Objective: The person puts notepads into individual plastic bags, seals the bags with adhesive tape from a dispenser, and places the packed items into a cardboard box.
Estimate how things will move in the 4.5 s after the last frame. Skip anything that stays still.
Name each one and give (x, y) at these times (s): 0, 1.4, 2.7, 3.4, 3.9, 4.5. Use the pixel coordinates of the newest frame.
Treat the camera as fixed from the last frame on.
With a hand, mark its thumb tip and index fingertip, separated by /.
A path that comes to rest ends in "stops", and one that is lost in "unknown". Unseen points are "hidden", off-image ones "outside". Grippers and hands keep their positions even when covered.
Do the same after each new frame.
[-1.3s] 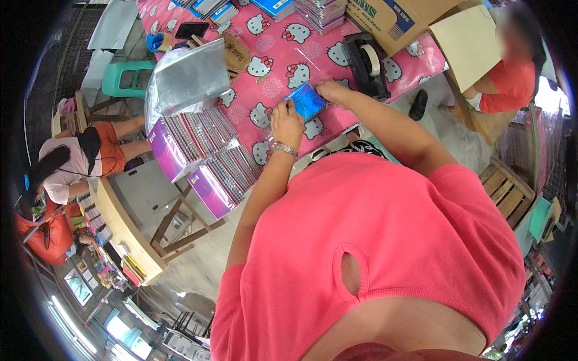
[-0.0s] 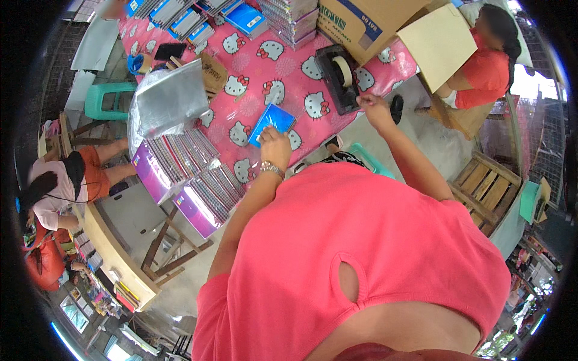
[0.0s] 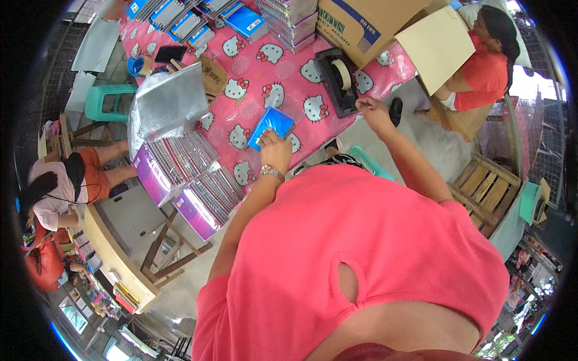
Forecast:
left hand: (283, 138)/(269, 130) (279, 154)/(273, 143) (261, 147)/(263, 130) (295, 147)/(279, 130) (302, 153)/(291, 127) (297, 149)/(294, 127)
right hand: (357, 102)/(361, 99) (279, 128)/(280, 118) (296, 146)/(283, 136) (336, 99)/(338, 85) (358, 119)/(356, 122) (282, 124)/(285, 111)

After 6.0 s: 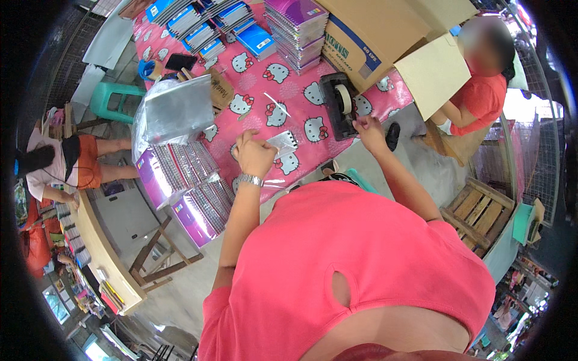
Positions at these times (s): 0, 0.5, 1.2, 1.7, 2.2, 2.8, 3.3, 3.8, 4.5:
bundle of blue spiral notepads in clear plastic: (281, 144) (279, 146) (281, 146) (262, 150) (271, 153) stops
left hand: (270, 146)/(265, 144) (273, 150)/(267, 139) (274, 148)/(255, 134) (273, 173)/(267, 166) (253, 153)/(249, 148) (246, 160)/(254, 141) (266, 152)/(261, 141) (267, 152)/(261, 145) (270, 153)/(258, 140)
right hand: (355, 121)/(359, 114) (353, 144)/(351, 147) (272, 138)/(295, 131) (282, 156)/(262, 127) (282, 142)/(276, 127) (282, 146)/(272, 133) (270, 151)/(277, 131) (354, 129)/(355, 128) (268, 151)/(275, 143)

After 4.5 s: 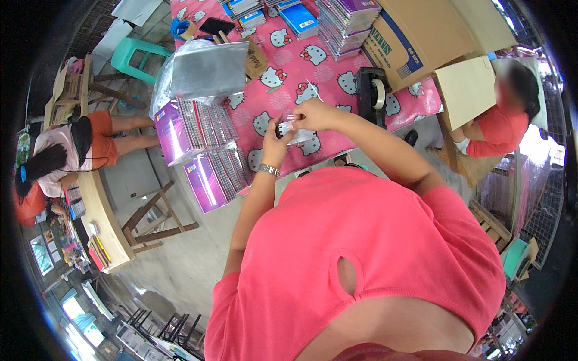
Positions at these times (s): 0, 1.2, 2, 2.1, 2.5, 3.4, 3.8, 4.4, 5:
bundle of blue spiral notepads in clear plastic: (294, 129) (296, 127) (292, 126) (291, 125) (295, 125) (299, 125) (299, 127) (290, 122) (189, 181)
left hand: (294, 131)/(283, 116) (292, 147)/(292, 129) (289, 137)/(287, 131) (288, 133)/(285, 131) (289, 132)/(281, 123) (293, 126)/(288, 117) (292, 132)/(285, 114) (296, 137)/(265, 114) (187, 184)/(174, 177)
right hand: (293, 128)/(301, 122) (301, 121)/(302, 108) (300, 135)/(295, 118) (300, 130)/(293, 111) (329, 117)/(329, 99) (304, 113)/(314, 113) (294, 122)/(309, 114) (289, 45)/(293, 39) (297, 9)/(308, 15)

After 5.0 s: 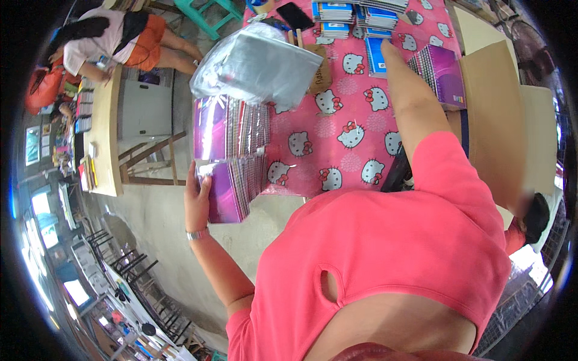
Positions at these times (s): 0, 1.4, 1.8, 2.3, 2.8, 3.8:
stack of blue spiral notepads: (377, 57) (327, 171) (319, 175) (324, 168) (322, 160) (324, 159)
clear plastic wrapper: hidden hidden hidden hidden (322, 157) (324, 169)
left hand: (206, 176)/(195, 160) (321, 183)/(318, 157) (317, 180)/(314, 161) (309, 179)/(311, 151) (305, 162)/(303, 157) (298, 193)/(298, 195)
right hand: (385, 40)/(391, 50) (332, 184)/(338, 156) (322, 188)/(326, 158) (333, 181)/(339, 158) (339, 161)/(338, 163) (353, 190)/(359, 182)

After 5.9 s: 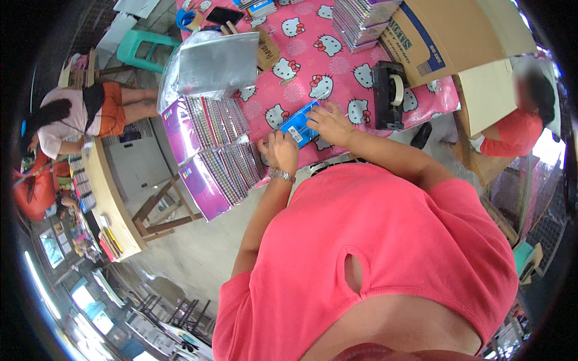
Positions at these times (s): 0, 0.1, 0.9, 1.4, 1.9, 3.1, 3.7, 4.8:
stack of blue spiral notepads: (301, 125) (301, 120) (304, 118) (303, 119) (304, 119) (305, 123) (315, 122) (311, 121)
clear plastic wrapper: (303, 124) (303, 119) (309, 117) (308, 117) (307, 118) (307, 122) (315, 119) (313, 121)
left hand: (290, 140)/(288, 133) (302, 138)/(297, 126) (305, 134)/(301, 130) (314, 139)/(304, 129) (310, 138)/(304, 123) (289, 117)/(283, 120) (279, 133)/(296, 122) (314, 144)/(303, 124)
right hand: (316, 127)/(312, 123) (315, 127)/(311, 123) (312, 157)/(309, 134) (397, 122)/(398, 120) (363, 136)/(363, 138) (314, 142)/(316, 143) (351, 117)/(341, 117) (338, 142)/(335, 116)

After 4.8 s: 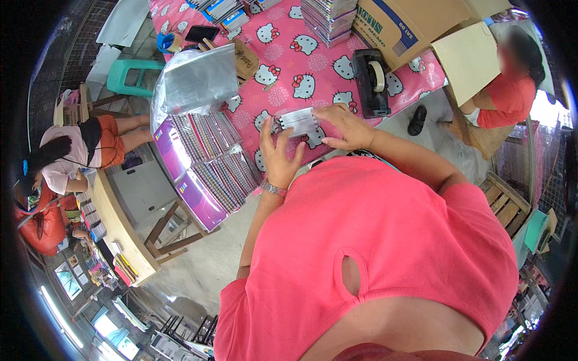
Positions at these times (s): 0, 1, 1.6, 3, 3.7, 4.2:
left hand: (302, 144)/(288, 127) (306, 140)/(298, 126) (320, 148)/(316, 124) (294, 117)/(291, 107) (296, 131)/(290, 123) (294, 124)/(288, 121)
right hand: (326, 138)/(318, 114) (364, 106)/(369, 94) (370, 125)/(370, 127) (293, 108)/(290, 88) (304, 126)/(293, 102) (379, 94)/(382, 89)

